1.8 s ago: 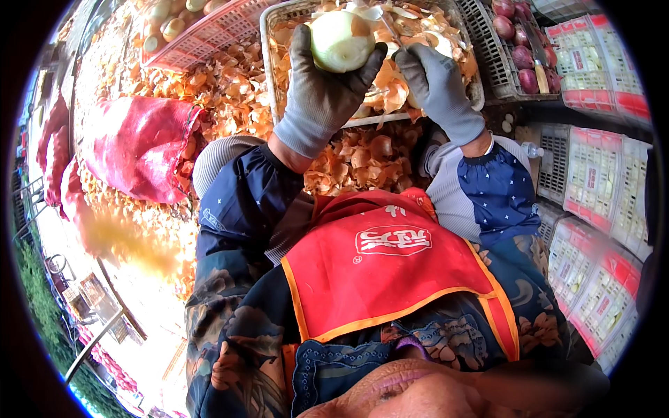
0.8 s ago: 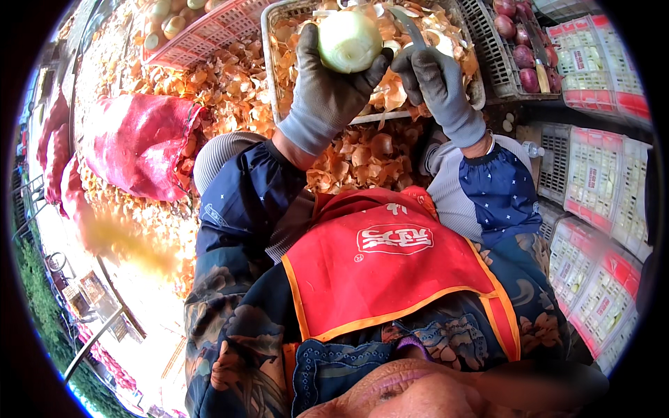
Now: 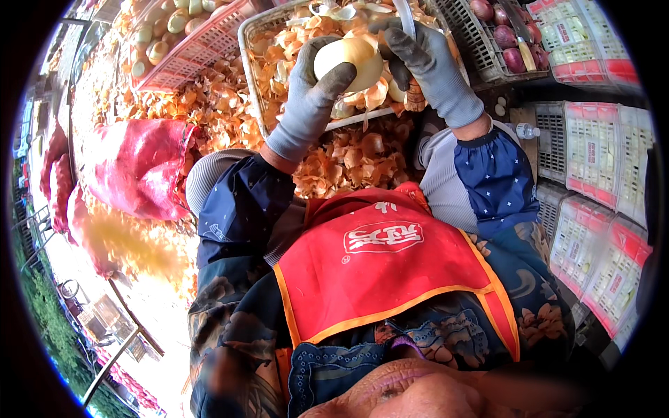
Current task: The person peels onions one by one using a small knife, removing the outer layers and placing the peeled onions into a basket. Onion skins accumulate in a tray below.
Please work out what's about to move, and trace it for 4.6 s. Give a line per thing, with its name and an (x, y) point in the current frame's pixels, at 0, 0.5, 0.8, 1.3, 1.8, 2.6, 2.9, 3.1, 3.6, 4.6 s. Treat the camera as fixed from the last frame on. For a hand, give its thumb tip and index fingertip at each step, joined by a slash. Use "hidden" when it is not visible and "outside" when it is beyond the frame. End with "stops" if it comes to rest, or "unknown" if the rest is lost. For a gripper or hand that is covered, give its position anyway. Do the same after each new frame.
small curved knife: (409, 31) (437, 13) (391, 22) (366, 16) (354, 20) outside (370, 2) (355, 15) (362, 17) (422, 18)
pale onion: (349, 65) (349, 51) outside hidden hidden hidden hidden hidden hidden hidden
yellow onion: hidden hidden hidden hidden (155, 51) outside (324, 3) (323, 3) (323, 12) (360, 50)
left hand: (350, 68)/(342, 43) (344, 43)/(345, 31) outside outside/(225, 1) (167, 51)/(159, 48) outside (334, 5)/outside (332, 5)/outside (340, 19)/outside (378, 69)/(347, 18)
right hand: (385, 38)/(375, 40) (409, 17)/(413, 14) (370, 36)/(383, 36) (356, 24)/(353, 36) (342, 27)/(346, 40) outside (372, 9)/(370, 2) (369, 33)/(363, 9) (373, 31)/(368, 7) (398, 23)/(388, 27)

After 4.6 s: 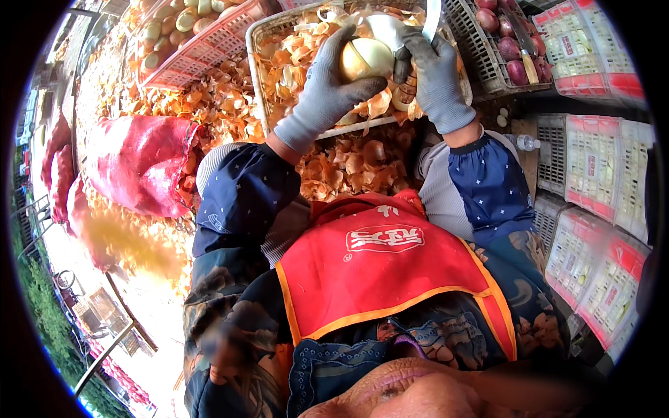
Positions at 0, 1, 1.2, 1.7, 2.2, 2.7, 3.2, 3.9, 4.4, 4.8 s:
small curved knife: (429, 31) (393, 53) (394, 52) (426, 41) (464, 28) (365, 63) (386, 51) (429, 34) (453, 36) (473, 32)
yellow onion: (366, 61) (362, 69) (360, 71) (353, 68) (339, 46) (327, 47) (329, 46) (362, 64) (351, 58) (340, 55)
left hand: (382, 80)/(355, 28) (375, 89)/(360, 44) (375, 93)/(362, 47) (349, 54)/(357, 44) (300, 34)/(336, 23) (314, 47)/(329, 22) (325, 51)/(332, 26) (364, 75)/(358, 39) (325, 51)/(354, 41) (320, 45)/(337, 34)
right hand: (404, 35)/(394, 39) (382, 75)/(380, 46) (385, 70)/(383, 49) (401, 53)/(393, 44) (442, 28)/(436, 27) (377, 78)/(383, 61) (395, 58)/(376, 71) (407, 38)/(399, 40) (457, 23)/(443, 22) (467, 23)/(456, 19)

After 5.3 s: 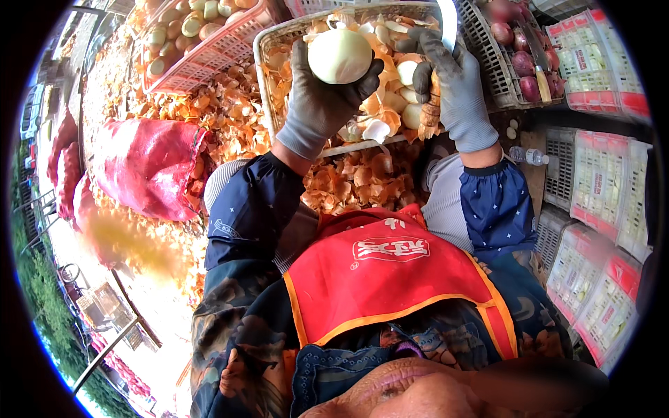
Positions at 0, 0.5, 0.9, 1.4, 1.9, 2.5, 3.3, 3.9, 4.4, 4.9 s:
small curved knife: (447, 44) (403, 39) (373, 39) (365, 41) (351, 36) (427, 55) (358, 83) (358, 85) (378, 73) (407, 75)
orange-brown onion: hidden hidden hidden (166, 62) (223, 15) (378, 43) (322, 61) (316, 72) (328, 72) (359, 90)
left hand: (295, 40)/(348, 36) outside (199, 36)/(183, 40) (170, 61)/(156, 67) (212, 22)/(219, 8) (378, 76)/(366, 19) (332, 70)/(319, 44) (324, 78)/(318, 56) (338, 81)/(329, 55) (369, 113)/(353, 63)
right hand: (431, 39)/(411, 37) (386, 43)/(374, 47) (357, 46)/(353, 53) (348, 51)/(346, 56) (336, 48)/(332, 49) (402, 62)/(394, 40) (374, 103)/(367, 71) (380, 107)/(368, 71) (384, 88)/(369, 91) (382, 87)/(388, 74)

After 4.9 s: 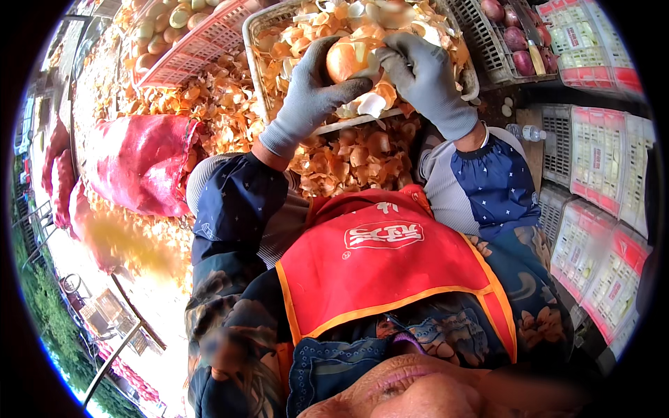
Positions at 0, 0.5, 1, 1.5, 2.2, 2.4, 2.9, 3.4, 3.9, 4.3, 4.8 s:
small curved knife: (401, 44) (442, 32) (369, 58) (379, 71) (403, 63) (397, 64) (432, 41) (424, 44) (409, 50) (411, 50) (432, 48)
orange-brown onion: (353, 61) (353, 61) (332, 47) (337, 64) (347, 62) (352, 69) (353, 61) (343, 55) (360, 70) (351, 65) (361, 59)
left hand: (365, 83)/(347, 36) (365, 81)/(350, 39) (352, 69)/(330, 30) (346, 89)/(342, 45) (351, 82)/(345, 39) (350, 85)/(352, 45) (365, 93)/(353, 42) (360, 82)/(341, 34) (364, 89)/(356, 46) (361, 87)/(348, 43) (370, 90)/(354, 35)
right hand: (377, 56)/(382, 44) (446, 30)/(433, 30) (385, 75)/(389, 58) (388, 81)/(395, 61) (366, 77)/(376, 42) (370, 71)/(376, 46) (421, 39)/(407, 44) (391, 66)/(387, 43) (380, 70)/(381, 54) (386, 69)/(383, 61) (412, 56)/(402, 57)

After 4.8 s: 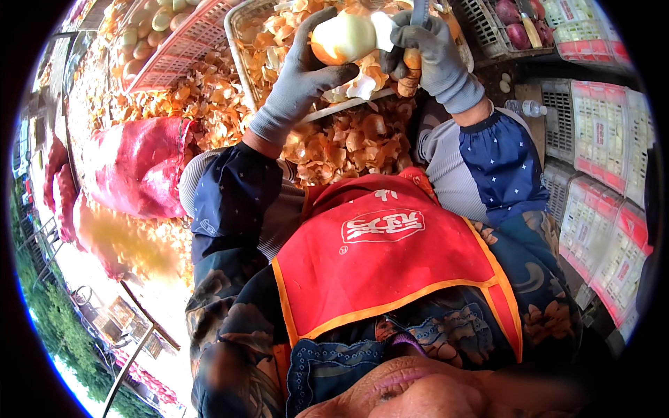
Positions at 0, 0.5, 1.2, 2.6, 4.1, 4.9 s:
small curved knife: (418, 21) (449, 17) (378, 36) (362, 42) (411, 29) (399, 17)
left hand: (356, 70)/(336, 16) (325, 41)/(343, 21) (365, 68)/(339, 23) (337, 44)/(331, 21) (297, 21)/(351, 23) (278, 24)/(351, 29)
right hand: (398, 31)/(387, 33) (461, 9)/(445, 18) (371, 54)/(374, 31) (363, 52)/(368, 30) (387, 20)/outside (379, 28)/(373, 27)

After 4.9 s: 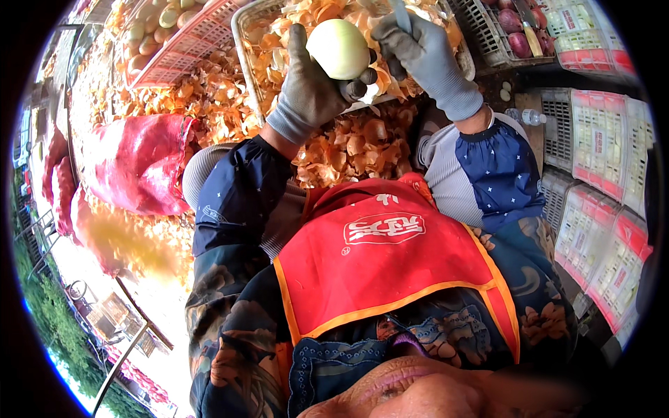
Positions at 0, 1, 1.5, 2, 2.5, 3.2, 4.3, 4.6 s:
small curved knife: (403, 23) (363, 63) (368, 72) (369, 61) (390, 21) (371, 34) outside outside
orange-brown onion: (339, 48) (335, 41) (344, 63) (351, 71) (369, 50) (353, 20) outside outside
left hand: (286, 26)/(357, 33) (352, 76)/(331, 18) (359, 95)/(353, 37) (363, 109)/(358, 43) (371, 81)/(373, 25) (358, 54)/(358, 6) outside outside
right hand: (384, 33)/(378, 32) (384, 68)/(382, 51) (381, 86)/(390, 60) (378, 77)/(385, 59) (378, 44)/(386, 35) (387, 40)/(390, 25) outside outside

